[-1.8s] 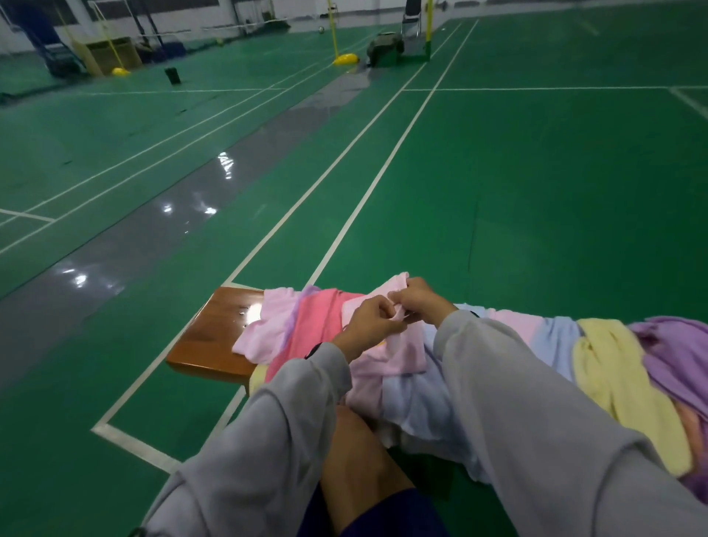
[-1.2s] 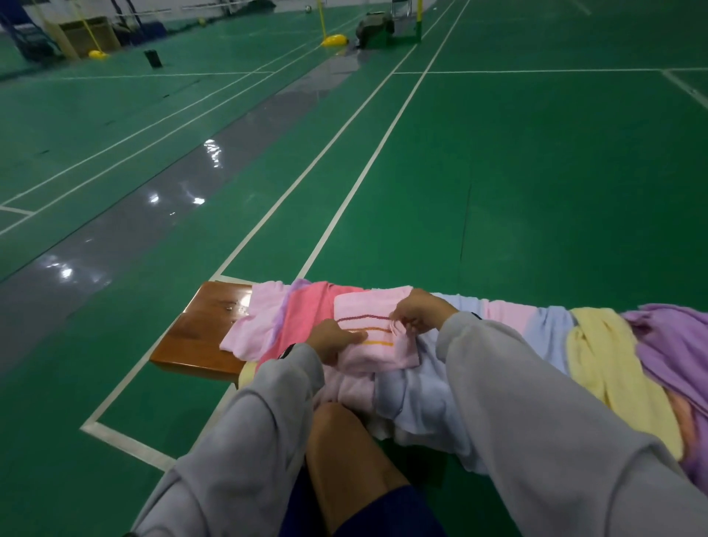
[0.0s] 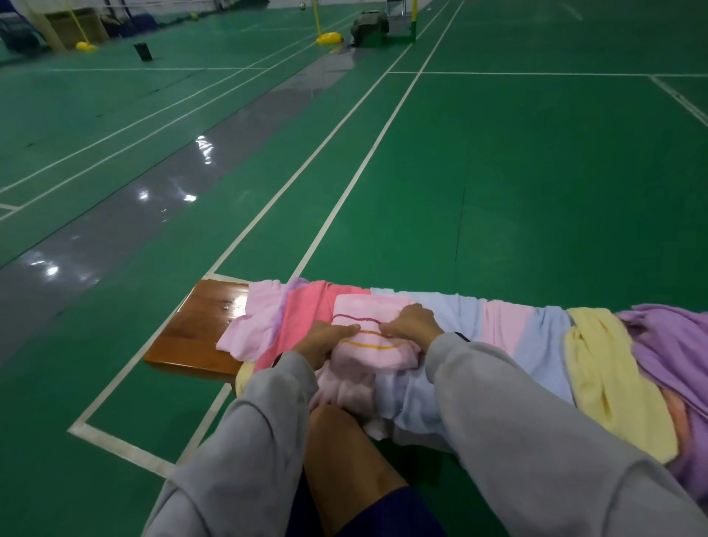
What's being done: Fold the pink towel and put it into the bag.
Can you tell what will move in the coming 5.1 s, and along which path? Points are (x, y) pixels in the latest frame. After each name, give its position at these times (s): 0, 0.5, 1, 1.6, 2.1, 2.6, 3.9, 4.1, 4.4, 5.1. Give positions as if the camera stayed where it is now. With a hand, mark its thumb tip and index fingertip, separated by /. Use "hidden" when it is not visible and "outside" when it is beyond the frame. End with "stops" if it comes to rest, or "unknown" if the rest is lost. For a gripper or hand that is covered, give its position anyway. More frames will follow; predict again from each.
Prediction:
pink towel with red and orange stripes: (374, 333) (333, 315) (113, 307) (103, 280) (150, 344) stops
plain light pink towel: (253, 320) (253, 320) (253, 320) (253, 320) (258, 320) (262, 275) (315, 263) (310, 287) (282, 317) (295, 260)
left hand: (363, 329)/(351, 334) (348, 310)/(355, 307) (210, 308)/(215, 309) (241, 320)/(230, 303) (252, 298)/(256, 307) (253, 202)/(267, 220) (230, 208)/(230, 214) (241, 234)/(241, 263) (227, 274)/(228, 285) (180, 207)/(178, 217)
right hand: (377, 326)/(397, 319) (367, 296)/(366, 301) (237, 303)/(243, 303) (245, 316)/(249, 303) (260, 289)/(272, 292) (287, 187)/(287, 212) (351, 190)/(351, 197) (356, 206)/(370, 214) (361, 195)/(361, 196) (358, 183)/(368, 188)

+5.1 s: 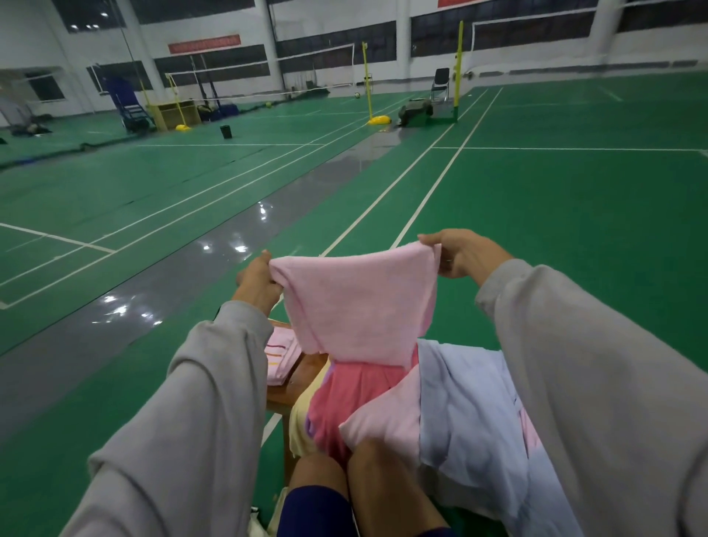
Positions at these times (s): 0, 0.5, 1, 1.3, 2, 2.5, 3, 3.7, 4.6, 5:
plain light pink towel: (360, 304) (357, 301) (359, 306) (363, 297) (355, 285) (365, 296) (360, 284) (361, 285) (367, 280) (390, 393)
left hand: (271, 258)/(266, 266) (279, 257)/(275, 238) (270, 264)/(274, 267) (267, 253)/(268, 258) (263, 241)/(260, 243) (285, 260)/(273, 252) (285, 238)/(281, 239) (287, 246)/(288, 238) (277, 251)/(280, 256) (304, 364)/(306, 372)
right hand: (414, 246)/(422, 250) (413, 232)/(430, 222) (439, 237)/(431, 241) (451, 224)/(443, 228) (444, 220)/(436, 213) (457, 227)/(451, 230) (437, 234)/(433, 230) (452, 232)/(446, 231) (455, 242)/(458, 247) (473, 368)/(478, 370)

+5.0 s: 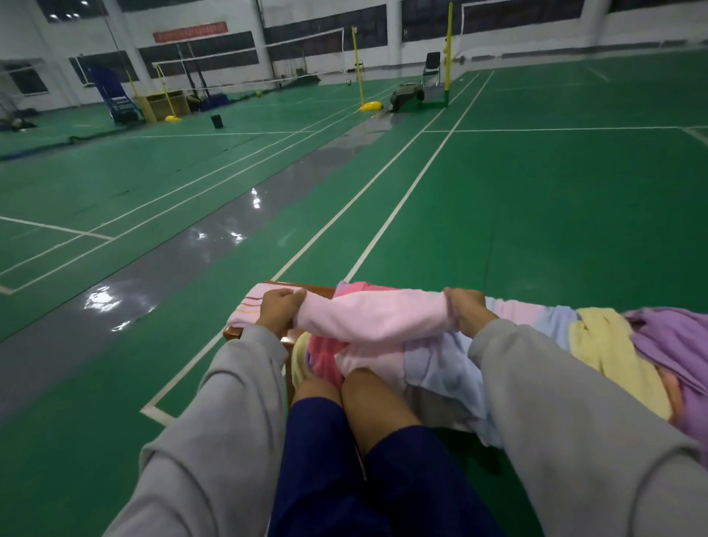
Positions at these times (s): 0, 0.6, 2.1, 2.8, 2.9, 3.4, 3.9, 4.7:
plain light pink towel: (376, 314) (374, 307) (357, 317) (414, 318) (411, 317) (408, 313) (378, 280) (267, 294)
left hand: (303, 294)/(304, 303) (300, 275)/(300, 285) (332, 300)/(318, 305) (419, 286)/(418, 295) (425, 296)/(420, 309) (395, 309)/(387, 317) (360, 265)/(363, 274) (241, 302)/(245, 301)
right hand: (446, 294)/(451, 297) (442, 272)/(445, 282) (358, 295)/(358, 301) (408, 275)/(409, 293) (416, 294)/(421, 299) (418, 304)/(430, 305) (393, 264)/(397, 269) (286, 317)/(291, 320)

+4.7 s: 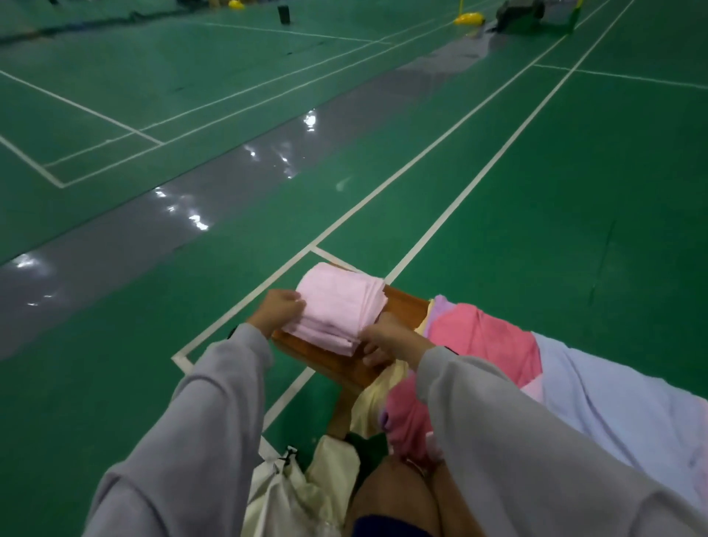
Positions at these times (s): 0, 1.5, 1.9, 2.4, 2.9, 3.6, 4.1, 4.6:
pink towel with red and orange stripes: (323, 338) (328, 348) (265, 380) outside outside outside hidden hidden
plain light pink towel: (337, 302) (331, 318) (266, 350) (189, 532) (210, 529) outside outside outside
cream white bag: (299, 493) (299, 493) (299, 493) (299, 493) outside outside outside outside
left hand: (300, 306)/(305, 305) (321, 299)/(320, 312) (245, 348)/(256, 358) outside outside outside outside outside
right hand: (360, 344)/(364, 347) (340, 298)/(359, 308) (296, 329)/(297, 348) (227, 498)/(224, 504) (213, 531)/(216, 514) outside outside outside

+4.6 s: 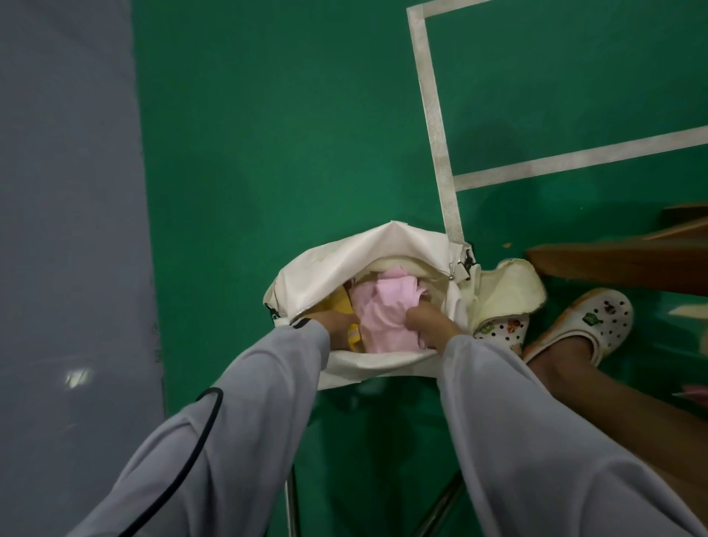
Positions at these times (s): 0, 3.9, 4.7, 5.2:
plain light pink towel: (387, 311) (395, 314) (385, 340) (385, 340)
cream white bag: (365, 297) (387, 307) stops
left hand: (355, 340)/(352, 320) (369, 336)/(363, 301) (400, 295)/(399, 284) (554, 225)/(537, 208)
right hand: (410, 324)/(406, 320) (420, 310)/(408, 276) (417, 290)/(411, 274) (582, 276)/(571, 219)

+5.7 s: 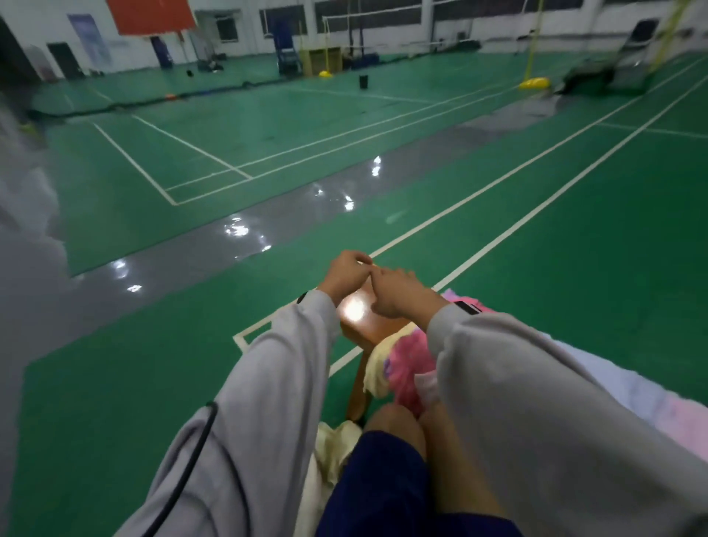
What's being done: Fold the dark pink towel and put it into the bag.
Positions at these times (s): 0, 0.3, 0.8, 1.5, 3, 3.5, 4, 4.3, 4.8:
dark pink towel: (409, 363) (409, 363) (409, 363) (463, 327) (506, 263) (539, 286) (519, 284) (513, 261) (514, 281)
left hand: (367, 276)/(375, 272) (443, 182)/(470, 193) (454, 297)/(450, 299) (470, 292)/(466, 304) (467, 213)/(450, 197) (485, 209)/(480, 205) (459, 213)/(448, 197) (452, 216)/(447, 190) (446, 249)/(443, 260)
right hand: (377, 298)/(374, 277) (476, 258)/(475, 232) (497, 303)/(489, 288) (483, 323)/(481, 315) (552, 234)/(568, 219) (559, 232)/(574, 217) (549, 256)/(556, 256) (544, 264)/(546, 267) (574, 202)/(577, 214)

